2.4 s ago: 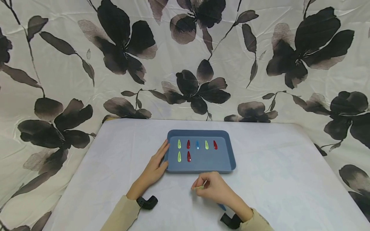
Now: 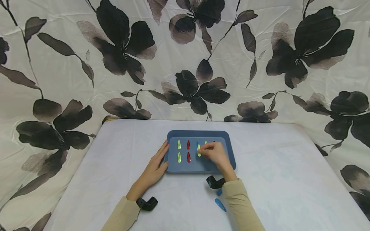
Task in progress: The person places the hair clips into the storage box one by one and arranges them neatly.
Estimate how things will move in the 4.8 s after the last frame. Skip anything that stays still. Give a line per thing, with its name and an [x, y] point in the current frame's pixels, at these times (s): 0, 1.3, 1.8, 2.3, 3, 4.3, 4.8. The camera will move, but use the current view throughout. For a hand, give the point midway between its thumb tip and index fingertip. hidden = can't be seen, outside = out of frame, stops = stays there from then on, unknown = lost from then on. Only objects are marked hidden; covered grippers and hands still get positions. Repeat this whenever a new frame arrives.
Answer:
lime green hair clip: [199, 150] [198, 157] stops
right hand: [194, 150] [193, 158] [194, 159] [195, 158] [203, 155] [215, 191] [216, 192]

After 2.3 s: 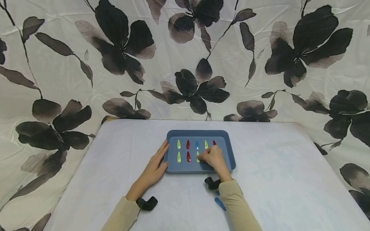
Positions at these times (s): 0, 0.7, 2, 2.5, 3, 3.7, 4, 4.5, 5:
blue hair clip: [220, 190] [220, 190] [220, 189] [219, 189] [221, 188] [213, 181] [212, 174] [211, 158] [210, 146]
right hand: [194, 158] [202, 154] [215, 191] [215, 191] [218, 190] [210, 183] [208, 175] [205, 158] [204, 147]

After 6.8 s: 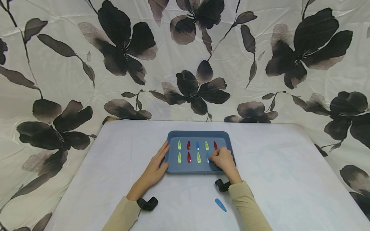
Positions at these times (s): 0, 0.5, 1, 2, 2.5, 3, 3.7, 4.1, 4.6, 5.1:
right hand: [205, 158] [206, 158] [207, 158] [215, 197] [213, 200] stops

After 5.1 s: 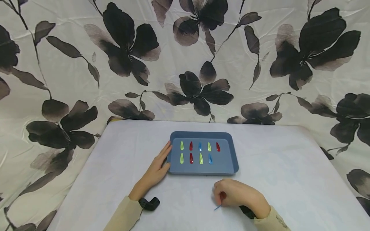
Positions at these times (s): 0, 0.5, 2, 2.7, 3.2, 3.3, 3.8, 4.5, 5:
blue hair clip: [219, 207] [214, 191] [221, 154] [219, 157] stops
right hand: [216, 201] [213, 189] [216, 151] [214, 157] stops

